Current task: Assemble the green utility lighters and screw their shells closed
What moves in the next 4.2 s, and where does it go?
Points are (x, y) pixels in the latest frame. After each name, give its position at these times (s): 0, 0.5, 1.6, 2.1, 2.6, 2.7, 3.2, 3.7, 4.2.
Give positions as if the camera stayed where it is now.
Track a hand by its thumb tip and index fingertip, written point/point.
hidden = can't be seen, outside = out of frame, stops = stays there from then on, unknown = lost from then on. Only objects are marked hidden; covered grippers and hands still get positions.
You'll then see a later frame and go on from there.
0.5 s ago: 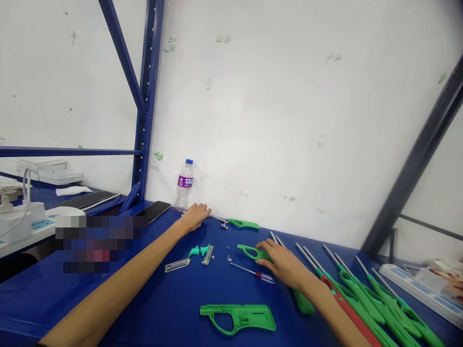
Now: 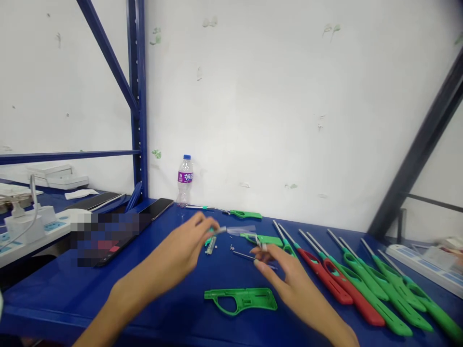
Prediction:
metal nozzle tube with teal collar and wires: (217, 231) (200, 287) (197, 283) stops
left hand: (209, 229)/(217, 230) (195, 281)/(203, 288) unknown
right hand: (256, 259)/(250, 255) (244, 280)/(246, 290) (243, 284)/(248, 287) (244, 282)/(248, 286) (244, 283)/(248, 287) (244, 282)/(247, 287) (246, 270)/(250, 282) stops

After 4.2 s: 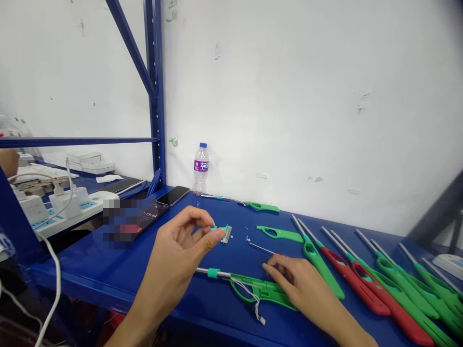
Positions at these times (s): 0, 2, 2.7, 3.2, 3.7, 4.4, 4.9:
green lighter shell base half: (260, 290) (260, 289) (248, 283) (249, 278) stops
metal nozzle tube with teal collar and wires: (213, 273) (219, 273) (216, 273) (218, 263) stops
left hand: (223, 226)/(212, 227) (215, 276)/(228, 272) (214, 275)/(224, 278) (219, 265)/(226, 271) (220, 270)/(226, 273) (222, 266)/(226, 274) (222, 267)/(225, 274)
right hand: (265, 264)/(268, 278) (326, 300)/(299, 294) (256, 302)/(258, 299) (258, 275)/(261, 279) (255, 281)/(255, 276) (263, 292)/(263, 292) (262, 289)/(261, 292)

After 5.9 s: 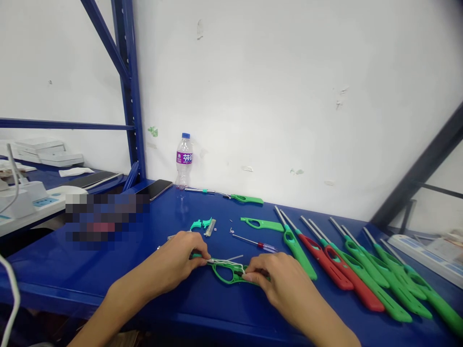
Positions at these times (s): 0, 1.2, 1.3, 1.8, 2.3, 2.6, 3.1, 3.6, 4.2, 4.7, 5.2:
left hand: (205, 258)/(207, 261) (202, 258)/(211, 253) (201, 258)/(211, 250) (199, 258)/(202, 258) (204, 257)/(200, 260) (202, 262)/(199, 261) (204, 261)/(201, 260) stops

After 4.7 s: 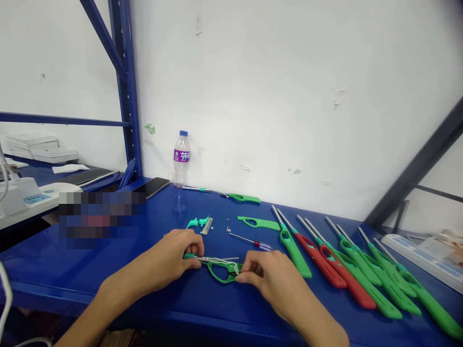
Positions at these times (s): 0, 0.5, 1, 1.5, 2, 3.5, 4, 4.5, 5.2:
green lighter shell base half: (229, 270) (230, 271) (229, 271) (229, 272) (230, 272) (238, 274) stops
left hand: (199, 261)/(200, 260) (198, 261)/(199, 261) (199, 240)/(198, 242) (184, 229)/(186, 229) (217, 262)/(221, 261) (201, 231)/(205, 237) stops
right hand: (239, 276)/(242, 281) (238, 274)/(241, 283) (241, 273)/(241, 283) (239, 274)/(239, 280) (239, 273)/(238, 276) (229, 231)/(229, 232) (228, 230)/(229, 232) (230, 230)/(227, 234) (231, 226)/(229, 229)

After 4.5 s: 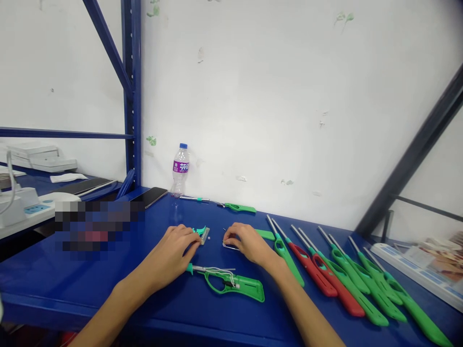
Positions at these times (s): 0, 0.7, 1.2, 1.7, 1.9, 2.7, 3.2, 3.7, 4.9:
green lighter shell cover half: (265, 234) (265, 234) (246, 232) (248, 232) (247, 232) (243, 231) stops
left hand: (198, 241)/(203, 247) (198, 242)/(202, 248) (200, 238)/(201, 244) (187, 233)/(191, 236) (185, 234)/(189, 238) (185, 231)/(191, 234) (188, 231)/(190, 234) (186, 232)/(189, 237) (189, 232)/(191, 238)
right hand: (226, 240)/(224, 243) (227, 236)/(226, 239) (246, 221)/(243, 221) (249, 225)/(252, 222) (248, 230)/(251, 225) (236, 236)/(234, 237) (235, 247)/(233, 248) (233, 243)/(233, 248) (234, 235)/(232, 239)

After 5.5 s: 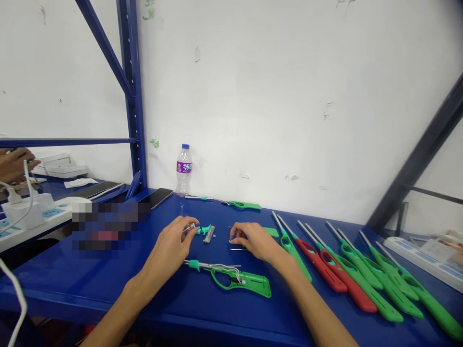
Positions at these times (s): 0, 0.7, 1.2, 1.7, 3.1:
clear lighter fuel tank: (190, 227) (205, 234) (221, 245) (221, 246) (227, 256)
small metal valve lever: (231, 241) (235, 233) (231, 245) (234, 244) (238, 252)
left hand: (197, 227)/(200, 226) (210, 229)/(215, 232) (229, 245)/(232, 241) (230, 246)/(235, 240) (234, 254)/(236, 257)
right hand: (233, 240)/(231, 239) (238, 230)/(235, 235) (233, 246)/(230, 233) (236, 245)/(235, 241) (238, 243)/(245, 250)

